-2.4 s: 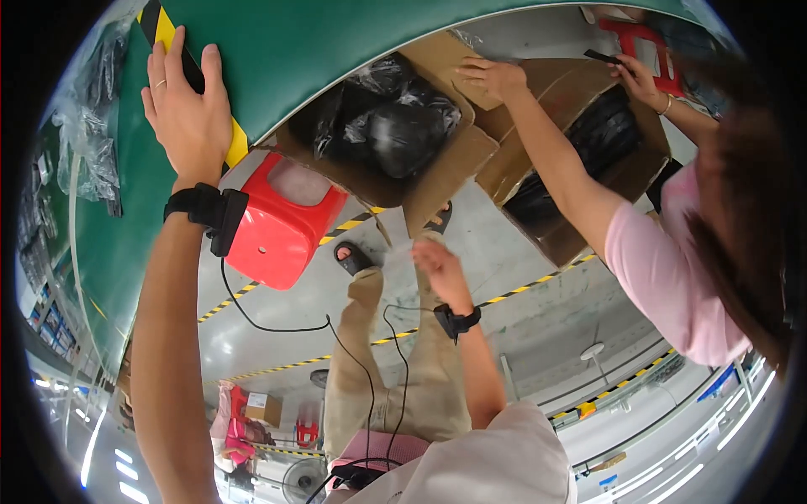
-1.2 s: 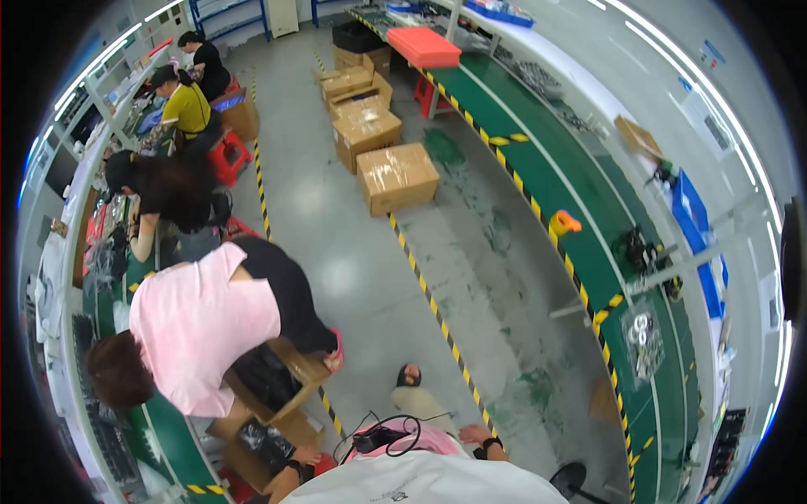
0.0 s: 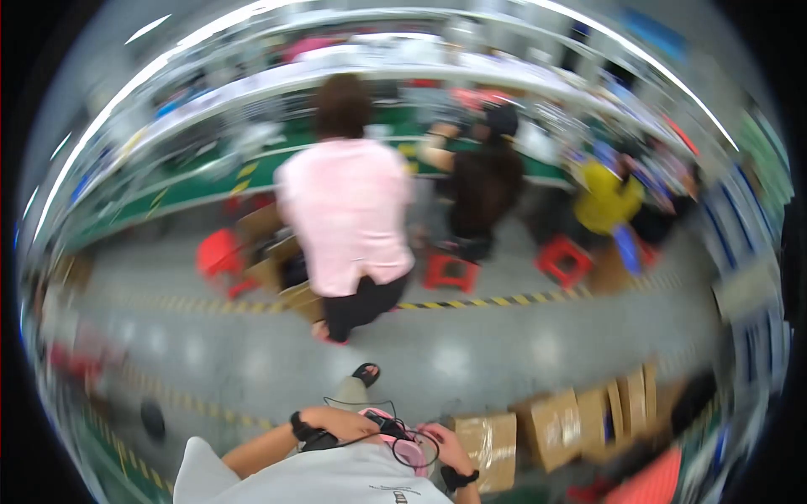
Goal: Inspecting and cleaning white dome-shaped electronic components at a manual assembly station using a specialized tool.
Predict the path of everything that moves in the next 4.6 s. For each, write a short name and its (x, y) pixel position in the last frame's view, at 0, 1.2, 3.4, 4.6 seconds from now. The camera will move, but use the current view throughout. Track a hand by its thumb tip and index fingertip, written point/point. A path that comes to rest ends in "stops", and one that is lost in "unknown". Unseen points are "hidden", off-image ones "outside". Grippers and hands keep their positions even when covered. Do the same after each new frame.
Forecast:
left hand: (377, 441)/(377, 438) outside outside outside
right hand: (422, 436)/(421, 430) outside outside (479, 497)/(480, 494)

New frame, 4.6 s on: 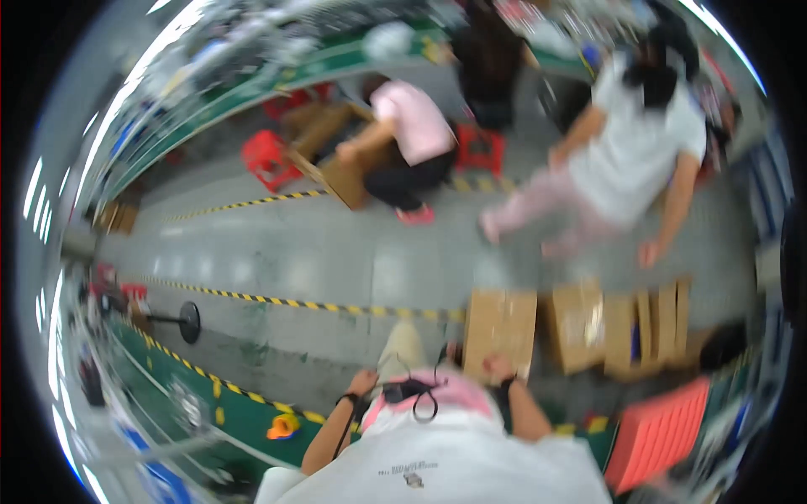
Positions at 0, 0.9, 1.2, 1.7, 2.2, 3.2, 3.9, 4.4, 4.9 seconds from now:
taped cardboard box: (499, 334) (499, 334) (499, 334) (508, 335) (509, 336) (493, 336) (481, 334) (490, 332) (501, 327)
left hand: (383, 375)/(379, 377) (399, 316)/(393, 307) (401, 302)/(392, 291) (423, 313)/(406, 301) (421, 314)/(406, 303) (405, 313)/(389, 301) (488, 325)/(495, 329) (492, 320)/(494, 318) (491, 326)/(489, 322)
right hand: (488, 371)/(490, 369) (475, 342)/(473, 343) (495, 346)/(501, 347) (496, 347)/(505, 347) (479, 346)/(485, 349) (456, 310)/(464, 309) (492, 353)/(496, 350) (507, 353)/(512, 344) (521, 342)/(541, 330)

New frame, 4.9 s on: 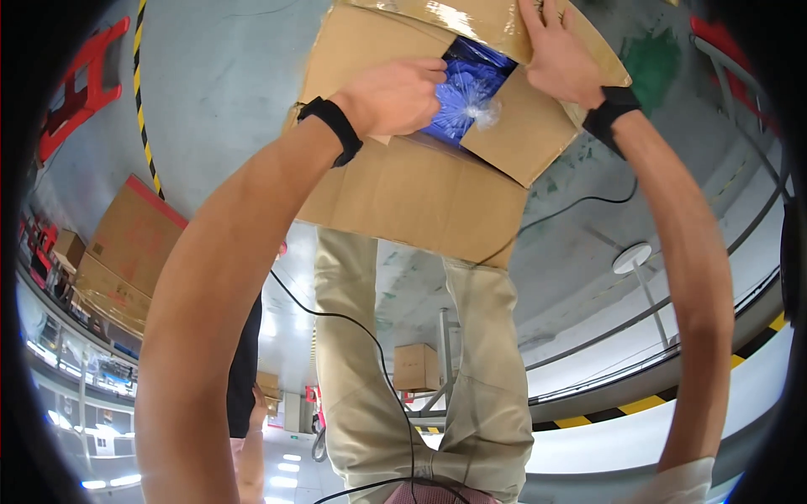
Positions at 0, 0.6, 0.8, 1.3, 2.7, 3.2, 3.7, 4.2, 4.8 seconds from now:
taped cardboard box: (441, 120) (452, 113) (429, 130) (436, 142) (407, 84) (405, 130) (432, 99) (442, 67) (475, 58)
left hand: (420, 113)/(404, 110) (440, 108)/(419, 104) (406, 119)/(392, 113) (410, 114)/(405, 106) (391, 162)/(350, 115) (390, 112)/(339, 77) (354, 105)/(298, 82) (455, 76)/(394, 17) (333, 91)/(316, 50)
right hand: (533, 67)/outside (610, 21)/outside (522, 77)/(496, 26) (440, 104)/(458, 77) (429, 83)/(433, 77) (448, 10)/(458, 11) outside (582, 72)/(565, 54) outside

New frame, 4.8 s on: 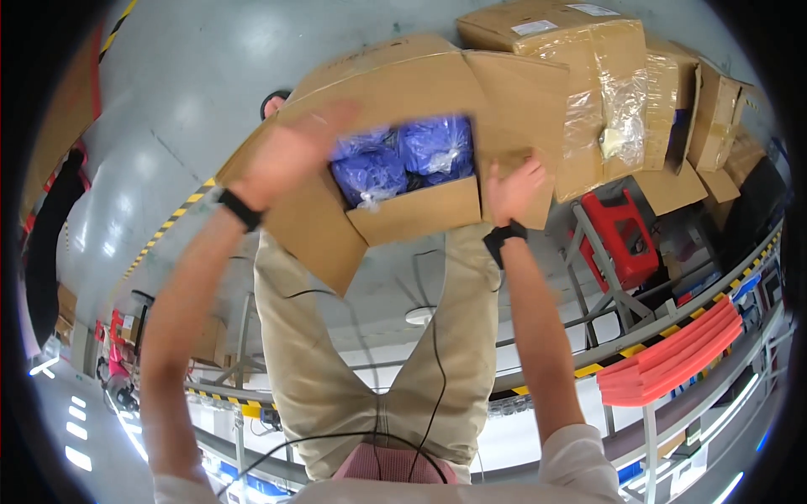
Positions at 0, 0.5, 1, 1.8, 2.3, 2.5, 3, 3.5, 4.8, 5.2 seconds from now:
taped cardboard box: (403, 151) (370, 141) (381, 138) stops
clear bag of blue parts: hidden (414, 80) (446, 151) (582, 161) stops
clear bag of blue parts: (359, 140) (359, 140) (340, 113) (530, 280) (605, 112) (605, 112) (603, 92) (627, 111) (599, 97) (622, 105)
clear bag of blue parts: (369, 175) (369, 175) (369, 175) (369, 175) (369, 175) (369, 175) (361, 170) (333, 174) (570, 81) (570, 81)
left hand: (324, 135)/(340, 102) (317, 56)/(307, 48) (332, 145)/(312, 142) (527, 378)/(520, 370) (522, 237)/(511, 231) (382, 181)/(366, 184) (365, 195)/(349, 204) (359, 243)/(344, 255) (576, 226)/(564, 244) (348, 237)/(346, 244)
right hand: (494, 162)/(525, 151) (401, 102)/(431, 105) (476, 214)/(486, 223) (559, 324)/(557, 296) (632, 182)/(634, 165) (590, 166)/(602, 150) (593, 100)/(649, 97) (638, 149)/(643, 144) (628, 139)/(626, 139) (507, 218)/(503, 210)

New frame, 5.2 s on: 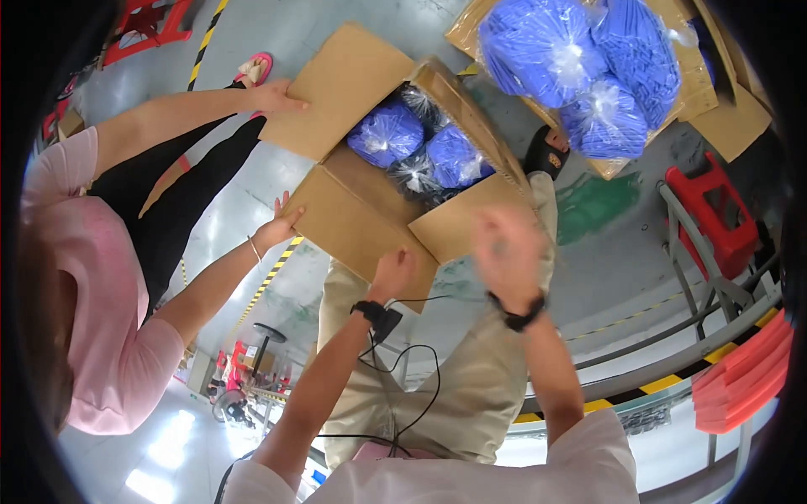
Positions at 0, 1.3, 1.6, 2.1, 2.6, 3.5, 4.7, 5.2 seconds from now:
clear bag of blue parts: (458, 156) (554, 295) (640, 103) (631, 125) stops
clear bag of blue parts: (386, 134) (366, 249) (513, 210) (569, 31) (617, 93) hidden hidden hidden
clear bag of blue parts: hidden (493, 185) hidden hidden hidden hidden (445, 150) (650, 440)
left hand: (416, 251)/(416, 259) (334, 268)/(339, 308) (372, 283)/(378, 354) (606, 2)/(588, 26) (739, 196)/(707, 240) (398, 239)/(398, 233) (465, 278)/(464, 278) (310, 316)/(318, 295)
right hand: (518, 204)/(515, 197) (557, 386)/(552, 384) (640, 131)/(655, 137) (668, 153)/(677, 147) (702, 149)/(679, 93) (596, 213)/(585, 211) (486, 199)/(504, 224) (686, 453)/(653, 442)

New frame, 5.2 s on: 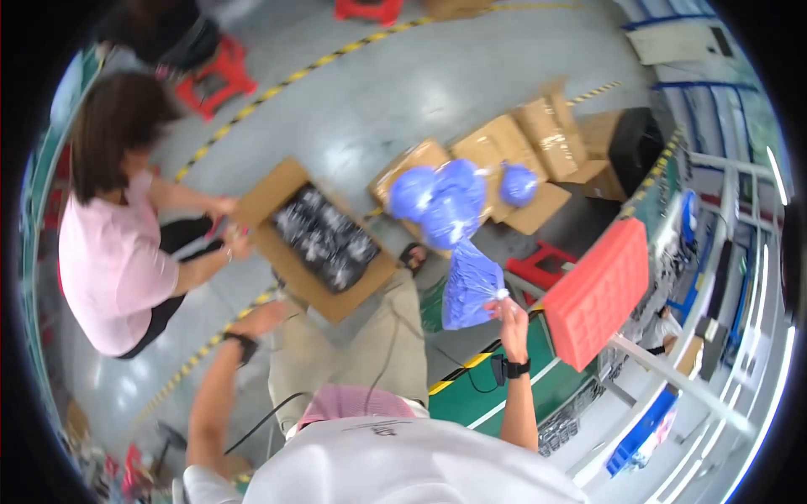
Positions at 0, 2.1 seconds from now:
clear bag of blue parts: (473, 287) (517, 158)
left hand: (281, 317)/(284, 309) (270, 239)/(269, 242)
right hand: (508, 298)/(491, 311) (473, 186)/(471, 185)

